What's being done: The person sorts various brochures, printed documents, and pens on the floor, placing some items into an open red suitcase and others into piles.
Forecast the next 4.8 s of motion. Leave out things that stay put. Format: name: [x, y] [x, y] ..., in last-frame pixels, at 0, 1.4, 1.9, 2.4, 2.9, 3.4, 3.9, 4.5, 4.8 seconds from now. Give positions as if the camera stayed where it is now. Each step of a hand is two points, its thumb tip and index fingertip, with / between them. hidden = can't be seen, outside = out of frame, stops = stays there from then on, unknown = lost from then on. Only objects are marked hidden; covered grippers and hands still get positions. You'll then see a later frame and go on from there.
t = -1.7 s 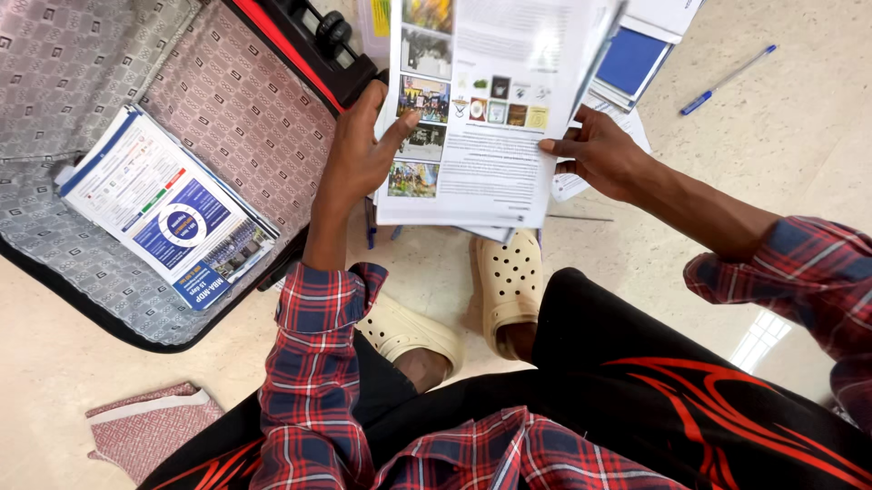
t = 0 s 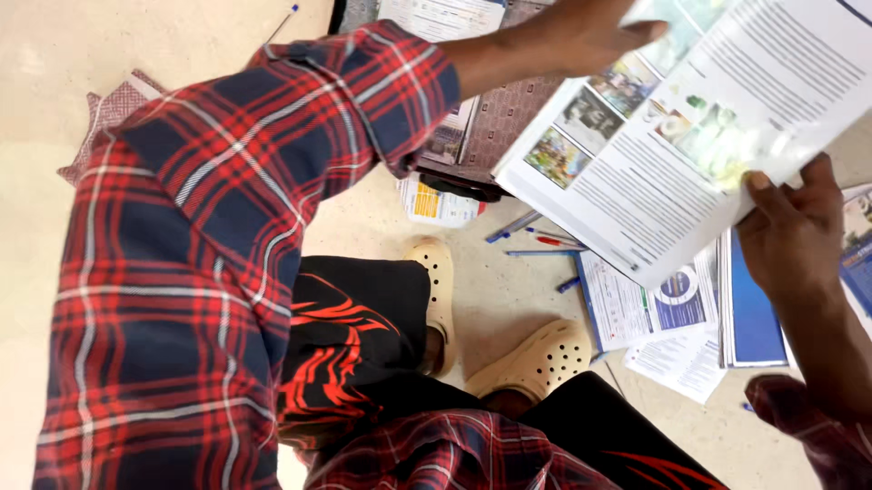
white brochure stack with photo column: [688, 116] [426, 57] [421, 51] [376, 21] stops
blue and white MBA-MDP flyer: [661, 293] [661, 293] [661, 293] [661, 293] [652, 256] [643, 269] [684, 264] [682, 106] [528, 59]
left hand: [660, 30]/outside [390, 107]/[381, 54] [392, 109]/[386, 57] [594, 103]/[621, 68] [635, 241]/[655, 208] [638, 242]/[631, 225] [703, 259]/[728, 238] [580, 80]/[631, 33] [466, 28]/outside
right hand: [757, 184]/[777, 142] [448, 94]/[469, 68] [496, 78]/[511, 24] [806, 248]/[830, 230] [677, 348]/[694, 335] [677, 326]/[687, 325] [715, 313]/[709, 313] [663, 195]/[664, 156] [599, 73]/[594, 64]

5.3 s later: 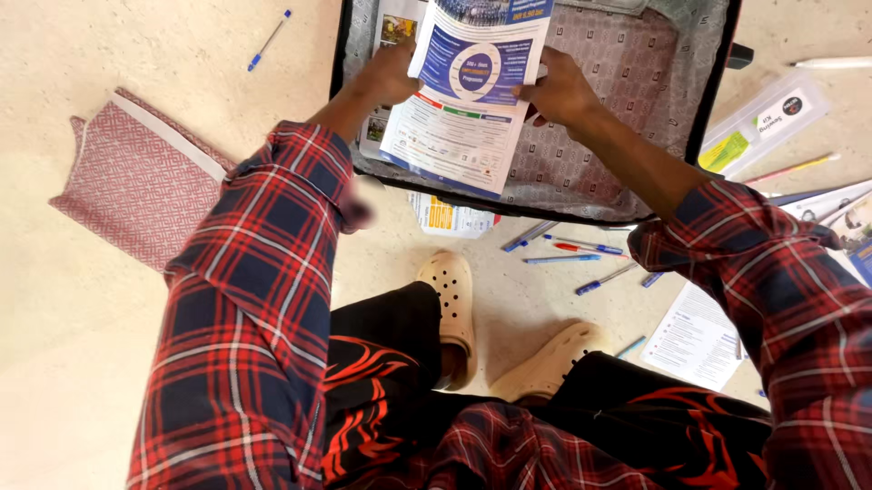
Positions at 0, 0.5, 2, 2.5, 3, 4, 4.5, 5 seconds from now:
blue and white MBA-MDP flyer: [467, 82] [437, 79] [456, 57] stops
white printed text sheet: [698, 335] [698, 335] [698, 335] [667, 304] [699, 332] [770, 336] [717, 178] [553, 91]
left hand: [421, 83]/[412, 46] [391, 92]/[372, 46] [660, 162]/[657, 156] [650, 315]/[659, 286] [656, 334]/[649, 302] [719, 307]/[734, 288] [655, 126]/[651, 104] unknown
right hand: [516, 95]/[520, 72] [486, 97]/[510, 78] unknown

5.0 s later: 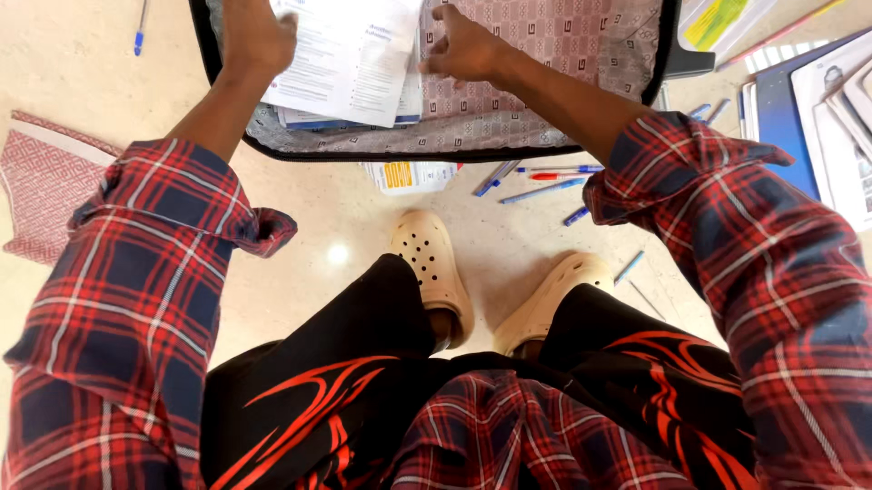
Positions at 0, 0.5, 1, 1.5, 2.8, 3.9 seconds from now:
white printed text sheet: [439, 69] [331, 29] [371, 38] stops
black phone with exposed battery: [629, 127] [629, 127] [629, 127] [617, 128] [629, 182] [208, 114]
right hand: [434, 69]/[445, 21] [514, 105]/[508, 73] [659, 135]/[670, 104] [631, 136]/[611, 115] [641, 208]/[635, 154] [259, 139]/[227, 68]

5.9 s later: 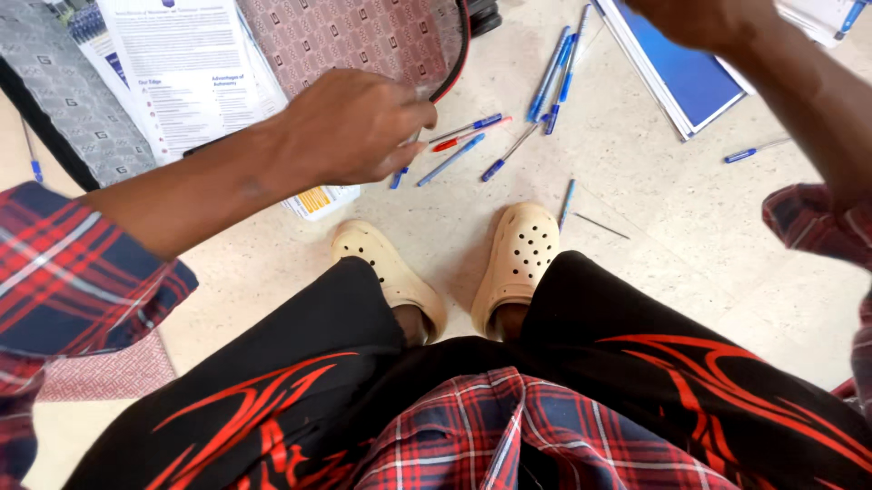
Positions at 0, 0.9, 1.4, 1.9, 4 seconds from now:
left hand: [411, 147]/[413, 123] [346, 88]/[338, 89] [344, 89]/[340, 85] unknown

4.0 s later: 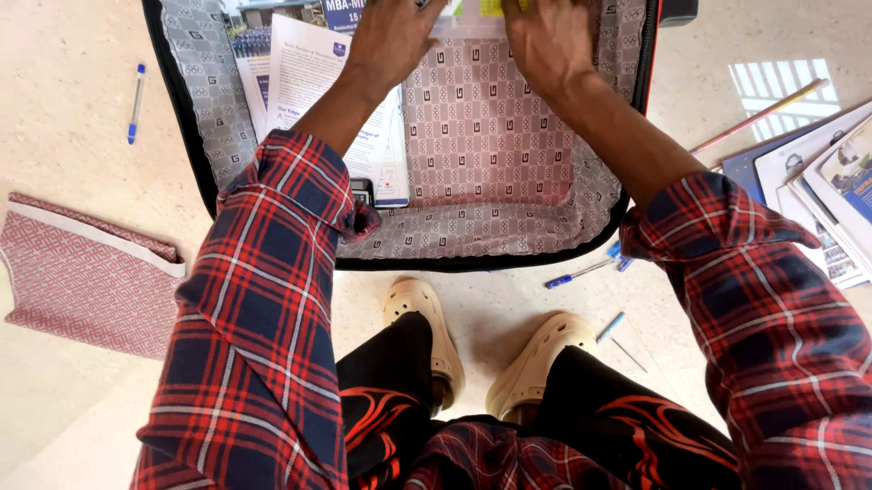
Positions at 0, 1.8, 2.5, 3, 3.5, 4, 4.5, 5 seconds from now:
clear plastic case with yellow label: [477, 14] [419, 6] stops
pile of blue and white booklets: [797, 191] [797, 191] [797, 191] [797, 191] [786, 221] [799, 221] [797, 253] [841, 268]
blue brochure with photo collage: [845, 184] hidden hidden hidden [780, 173] [780, 192] [770, 232] [715, 230]
left hand: [434, 49]/outside [626, 268]/[641, 250] [630, 298]/[632, 289] [652, 223]/[647, 197] [676, 177]/[690, 134] [682, 192]/[688, 148] [643, 207]/[668, 167] [604, 260]/[624, 227]
right hand: [544, 29]/outside [771, 243]/[782, 220] [685, 266]/[693, 253] unknown

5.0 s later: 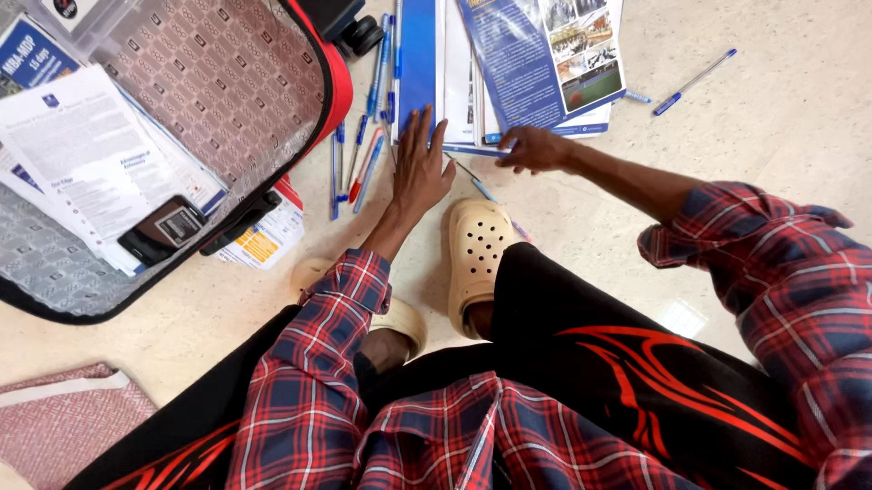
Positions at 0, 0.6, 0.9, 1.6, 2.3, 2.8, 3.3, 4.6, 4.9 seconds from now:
pile of blue and white booklets: [470, 68] [497, 151] stops
blue brochure with photo collage: [542, 57] [542, 65] [471, 73] [498, 82] [516, 82] [505, 64] [437, 52] [497, 81] [501, 83]
left hand: [452, 161]/[442, 117] [503, 109]/[478, 67] [461, 112]/[433, 69] [468, 143]/[450, 98] [446, 73]/[422, 42] [430, 40]/[423, 29] [451, 75]/[449, 64] [453, 121]/[435, 94] [457, 116]/[440, 89]
right hand: [501, 159]/[505, 151] [580, 93]/[615, 46] [511, 144]/[523, 96] [556, 105]/[581, 74] [557, 82]/[551, 53] [586, 27]/[596, 20] [571, 66]/[601, 17] [542, 96]/[562, 60] [546, 96]/[563, 63]

